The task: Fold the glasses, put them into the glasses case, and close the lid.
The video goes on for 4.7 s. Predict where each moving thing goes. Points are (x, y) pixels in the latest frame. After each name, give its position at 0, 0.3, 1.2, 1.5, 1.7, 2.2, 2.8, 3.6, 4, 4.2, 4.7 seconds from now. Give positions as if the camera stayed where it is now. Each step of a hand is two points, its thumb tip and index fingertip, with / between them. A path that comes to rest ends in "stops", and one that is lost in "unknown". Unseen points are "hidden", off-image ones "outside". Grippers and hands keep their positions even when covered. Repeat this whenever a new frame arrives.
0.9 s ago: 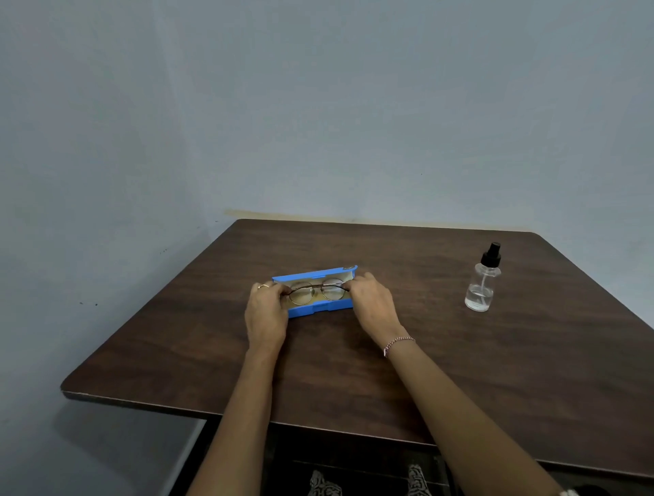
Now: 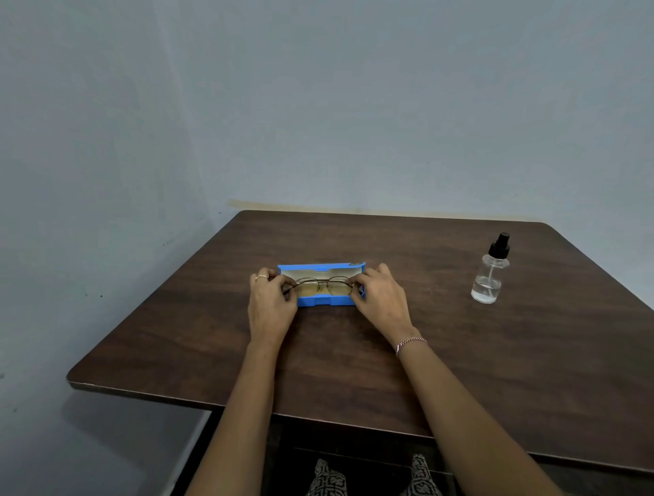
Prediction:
left hand: (291, 291)/(292, 287) (292, 290)/(291, 286) (287, 276)/(287, 286) (299, 272)/(287, 252) (313, 275)/(291, 242) (309, 276)/(303, 263) (306, 277)/(305, 267) (310, 292)/(304, 273) stops
right hand: (353, 285)/(350, 278) (349, 284)/(348, 276) (361, 276)/(355, 275) (347, 274)/(352, 249) (331, 286)/(349, 241) (333, 284)/(339, 262) (343, 280)/(339, 267) (342, 292)/(341, 273) stops

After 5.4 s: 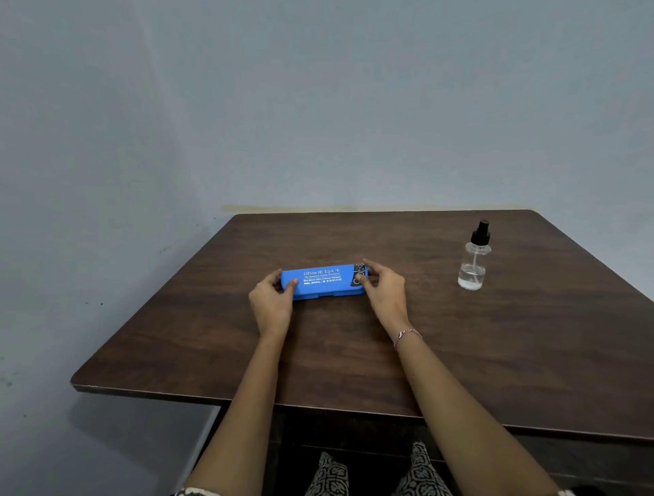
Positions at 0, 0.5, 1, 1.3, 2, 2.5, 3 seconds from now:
blue glasses case: (324, 281) (367, 275) (360, 279) stops
clear spray bottle with black cap: (474, 258) (474, 258) (474, 258) (474, 258) (474, 258) (475, 258) (440, 265)
left hand: (294, 279)/(277, 271) (331, 271)/(321, 266) (321, 273)/(312, 267) (320, 262)/(295, 245) (472, 233)/(447, 214) (475, 250)/(472, 230) (444, 253)/(438, 240)
right hand: (360, 275)/(367, 256) (404, 273)/(413, 260) (397, 276)/(404, 266) (402, 258)/(408, 254) (510, 233)/(533, 209) (479, 265)/(488, 238) (446, 269)/(451, 248)

